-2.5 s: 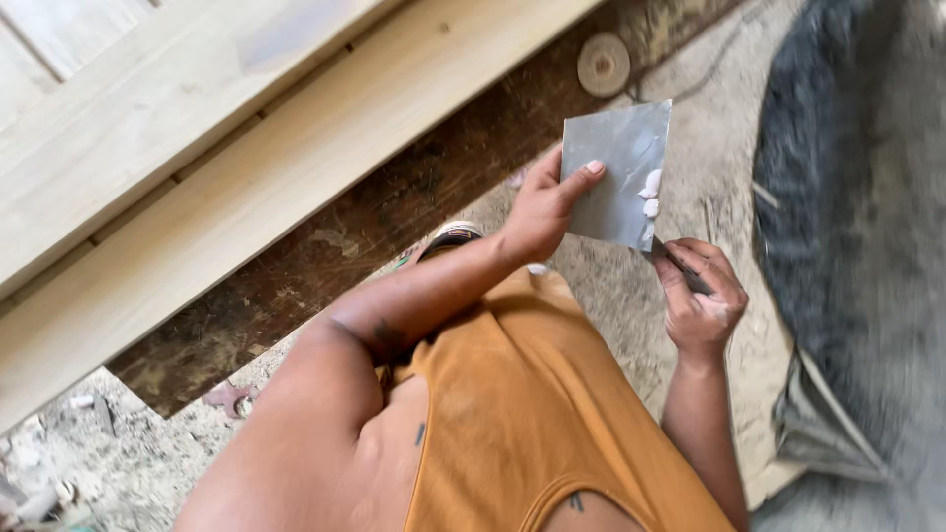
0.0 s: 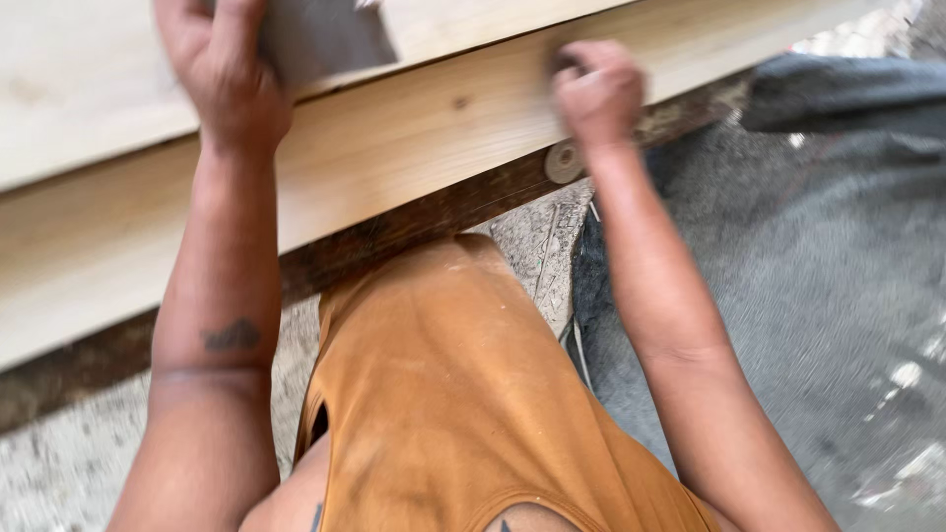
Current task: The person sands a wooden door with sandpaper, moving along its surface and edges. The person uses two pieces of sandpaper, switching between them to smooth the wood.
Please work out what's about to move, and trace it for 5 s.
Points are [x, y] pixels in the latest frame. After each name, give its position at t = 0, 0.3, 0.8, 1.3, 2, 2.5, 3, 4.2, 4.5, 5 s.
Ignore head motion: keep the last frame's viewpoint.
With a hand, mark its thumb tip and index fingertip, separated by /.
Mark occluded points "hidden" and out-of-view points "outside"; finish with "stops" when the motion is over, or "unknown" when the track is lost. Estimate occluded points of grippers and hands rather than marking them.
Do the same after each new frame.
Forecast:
large metal putty scraper: [318, 30] [384, 46] [690, 85] [752, 168] outside outside outside [718, 15] [724, 26] [810, 122]
small metal putty scraper: [562, 62] [535, 120] [666, 208] [817, 218] [820, 58] [779, 22] [684, 61] [663, 91] [774, 34] [923, 24]
left hand: outside [357, 68]/[339, 9] [661, 117]/[657, 65] [750, 175]/[752, 142] outside outside outside unknown
right hand: [580, 64]/[568, 53] [555, 134]/[558, 97] [675, 217]/[679, 178] [811, 219]/[825, 215] [829, 36]/[848, 36] [777, 34]/[784, 16] [684, 77]/[686, 63] [675, 90]/[659, 74] [788, 33]/[771, 31] [922, 27]/[931, 12]

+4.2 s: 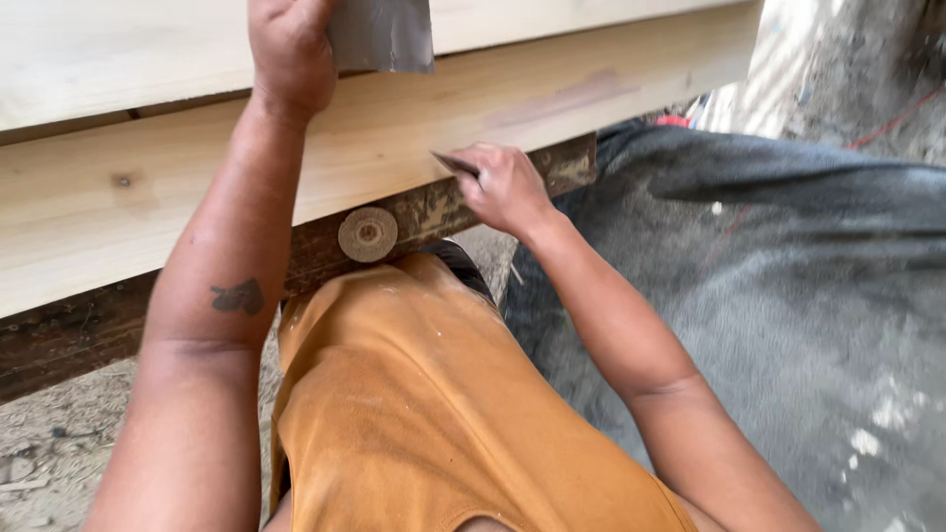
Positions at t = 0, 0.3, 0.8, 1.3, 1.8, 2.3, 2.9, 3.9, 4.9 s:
large metal putty scraper: [428, 86] [433, 99] [580, 210] [644, 188] [424, 287] [450, 171] [688, 214] [738, 106] [659, 151]
small metal putty scraper: [455, 164] [572, 116] [712, 118] [656, 147] [637, 155] [606, 167] [754, 176] [742, 114] [714, 116]
right hand: [469, 164]/[448, 147] [586, 115]/[567, 113] [714, 121]/[715, 107] [672, 148]/[652, 129] [558, 82]/[549, 78] [602, 191]/[629, 155] [813, 139]/[747, 112] [737, 110]/[725, 119] [713, 120]/[705, 113]

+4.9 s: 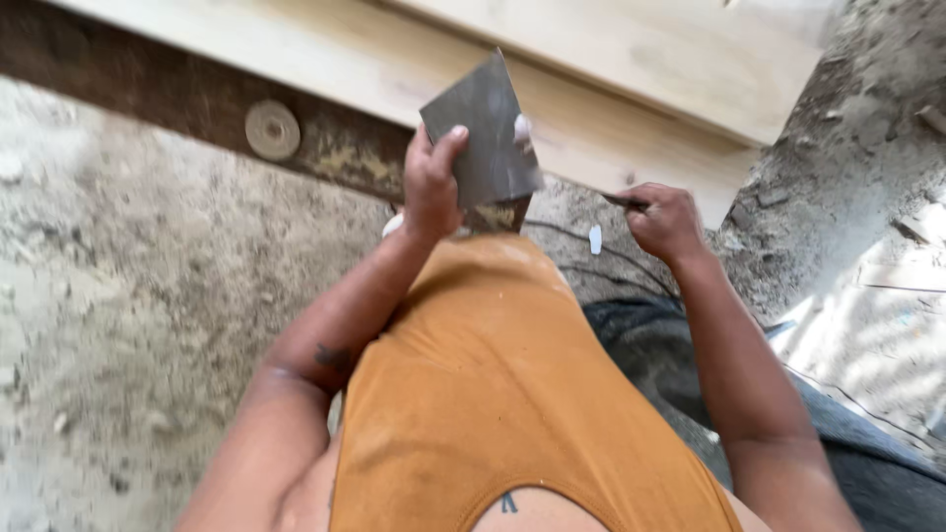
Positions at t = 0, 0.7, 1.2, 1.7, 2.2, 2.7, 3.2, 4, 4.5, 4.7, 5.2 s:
large metal putty scraper: [482, 136] [553, 183] [468, 206] [482, 187] [421, 84] [400, 155] [417, 191] [314, 81] [253, 95] [184, 34] outside
small metal putty scraper: [625, 201] [666, 193] [513, 296] [461, 301] [418, 162] [468, 168] [517, 173] [458, 204] [363, 169] [348, 182] outside
left hand: [453, 130]/[457, 110] [531, 143]/[553, 118] [458, 166]/[493, 159] [469, 143]/[499, 134] [390, 112]/[406, 77] [387, 164]/[406, 134] [403, 143]/[440, 122] [289, 54]/[318, 17] [235, 77]/[224, 33] outside outside
right hand: [623, 205]/[616, 193] [730, 161]/[703, 106] [574, 253]/[575, 199] [504, 290]/[521, 270] [405, 160]/[408, 171] [489, 209]/[486, 220] [532, 142]/[535, 124] [450, 210]/[450, 184] [355, 208]/[327, 187] [346, 190]/[328, 168] outside

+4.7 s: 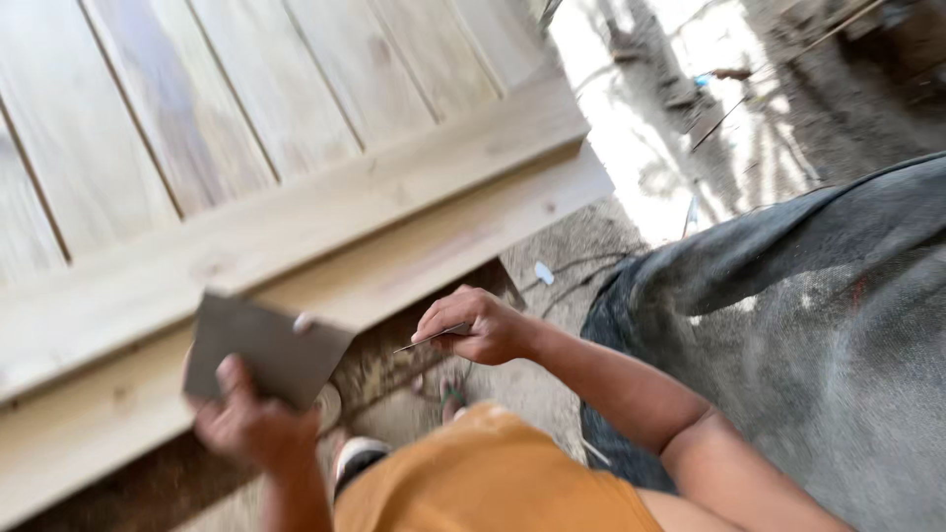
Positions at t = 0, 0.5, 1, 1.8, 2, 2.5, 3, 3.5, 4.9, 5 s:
large metal putty scraper: [266, 352] outside outside outside outside [206, 365] [493, 419] [495, 475] [567, 501] [534, 492]
small metal putty scraper: [436, 337] [126, 260] [18, 252] outside outside [276, 281] [622, 466] [590, 507] [625, 501] [611, 502]
left hand: [221, 363]/[203, 348] outside outside outside outside [157, 345]/[195, 318] [456, 409]/[478, 364] [477, 487]/[469, 437] [533, 501]/[545, 466] [510, 486]/[522, 450]
right hand: [437, 344]/[420, 340] [130, 257]/[132, 269] [35, 227]/[19, 249] outside outside [257, 220]/[231, 225] [475, 368]/[467, 338] [599, 523]/[597, 478] [642, 505]/[638, 487] [615, 494]/[619, 479]

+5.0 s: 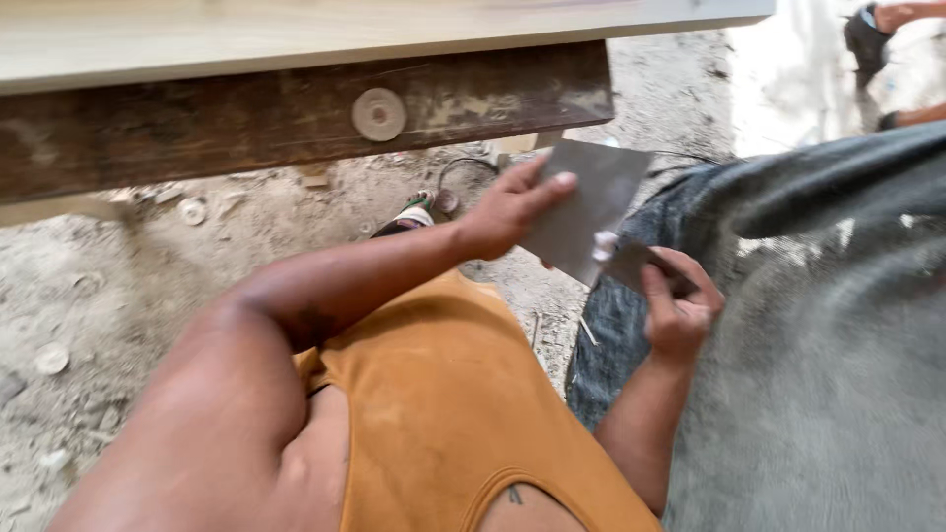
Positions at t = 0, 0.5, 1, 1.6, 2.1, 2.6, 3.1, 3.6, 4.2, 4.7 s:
large metal putty scraper: [585, 207] [652, 53] outside outside outside outside outside outside stops
small metal putty scraper: [645, 269] [768, 59] [771, 39] [842, 1] outside outside outside outside outside outside
left hand: [569, 183]/[588, 169] [650, 43]/[659, 29] outside outside outside outside outside outside outside outside
right hand: [652, 262]/[664, 250] [759, 47]/[787, 44] [772, 39]/[785, 28] [843, 8]/outside outside outside outside outside outside outside

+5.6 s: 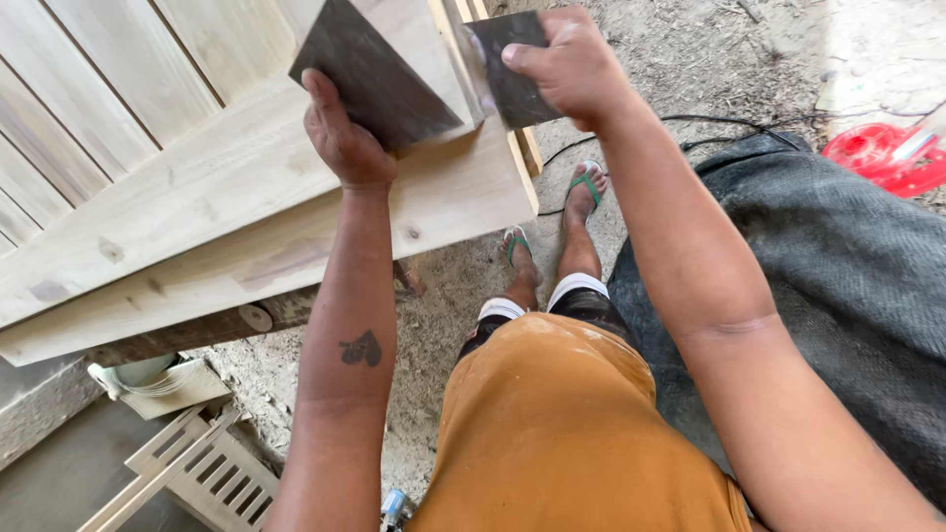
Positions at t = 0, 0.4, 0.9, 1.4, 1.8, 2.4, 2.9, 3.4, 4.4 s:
large metal putty scraper: [372, 77] [479, 150] [614, 231] [830, 353] [868, 201] outside hidden outside outside
small metal putty scraper: [513, 68] [603, 187] [736, 286] [937, 350] outside outside outside hidden hidden
left hand: [309, 78]/[351, 64] [445, 169]/[449, 133] [577, 235]/[586, 209] [796, 308]/[804, 298] [833, 160]/[843, 159] outside outside outside outside
right hand: [509, 50]/[505, 41] [596, 209]/[600, 177] [702, 315]/[705, 280] outside/[892, 253] outside outside outside unknown

